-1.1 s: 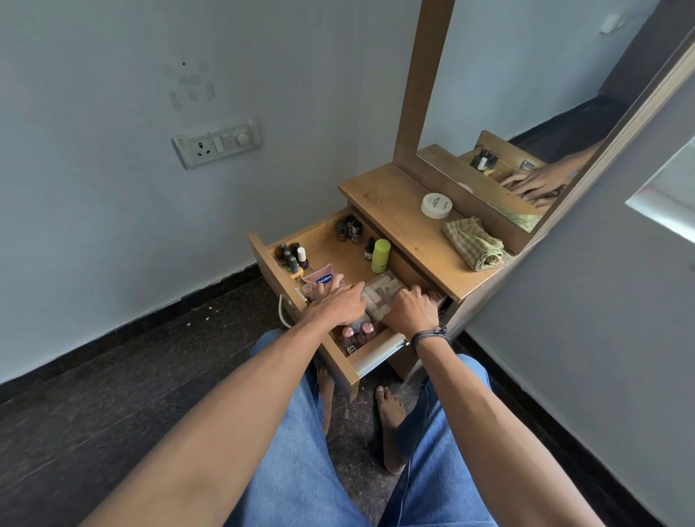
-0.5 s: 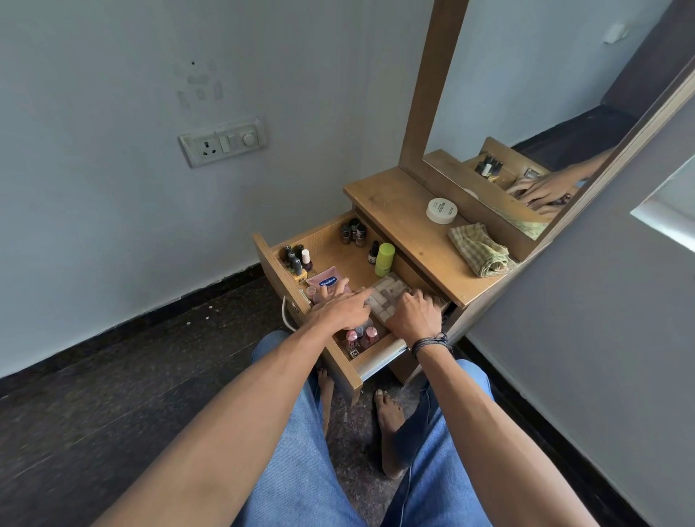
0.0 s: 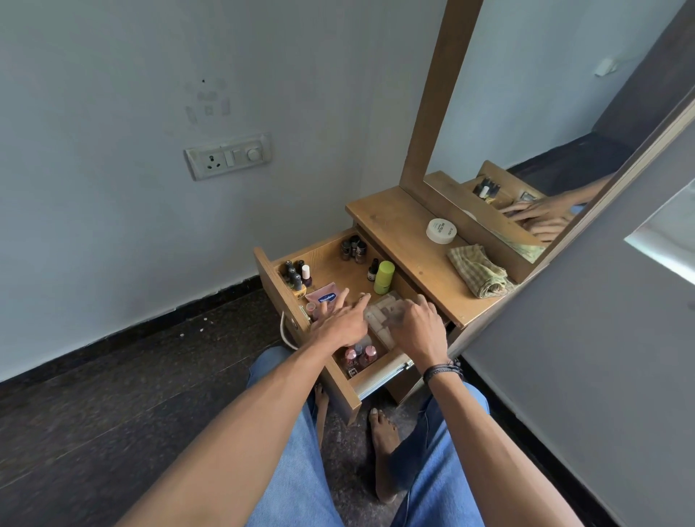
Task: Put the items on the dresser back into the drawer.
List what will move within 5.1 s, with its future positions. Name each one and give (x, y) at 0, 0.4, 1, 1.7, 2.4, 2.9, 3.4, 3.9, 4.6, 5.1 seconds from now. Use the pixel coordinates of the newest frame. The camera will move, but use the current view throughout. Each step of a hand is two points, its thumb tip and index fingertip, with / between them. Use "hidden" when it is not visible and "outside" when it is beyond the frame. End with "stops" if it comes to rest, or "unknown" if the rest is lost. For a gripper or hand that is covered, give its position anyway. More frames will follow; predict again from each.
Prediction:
round white cream jar: (441, 230) (441, 230) (410, 223) (347, 278) (355, 276) stops
left hand: (355, 320)/(367, 291) (341, 301)/(342, 265) (336, 298)/(336, 263) (344, 298)/(347, 304) (332, 292)/(335, 270) (289, 323)/(281, 302) (310, 329)/(293, 312) (305, 332)/(290, 312) (305, 332)/(291, 313) (315, 328)/(300, 309)
right hand: (397, 322)/(400, 316) (439, 240)/(440, 225) (400, 234)/(414, 219) (350, 289)/(345, 271) (359, 268)/(363, 263) (392, 334)/(391, 332) (387, 346)/(401, 334) (392, 345)/(430, 333) (394, 345)/(428, 335) (409, 342)/(432, 333)

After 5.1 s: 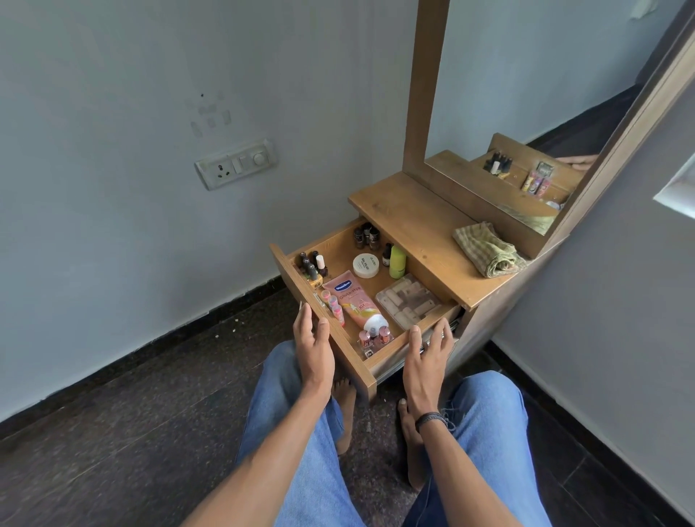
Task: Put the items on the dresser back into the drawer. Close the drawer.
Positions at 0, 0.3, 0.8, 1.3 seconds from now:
wooden dresser drawer: (362, 300) (371, 295) (384, 286) (396, 277)
left hand: (320, 320)/(306, 303) (337, 306)/(326, 291) (375, 299)/(365, 269) (405, 287)/(402, 254)
right hand: (416, 328)/(442, 318) (451, 328)/(436, 327) (478, 327)/(455, 336) (479, 327)/(458, 327)

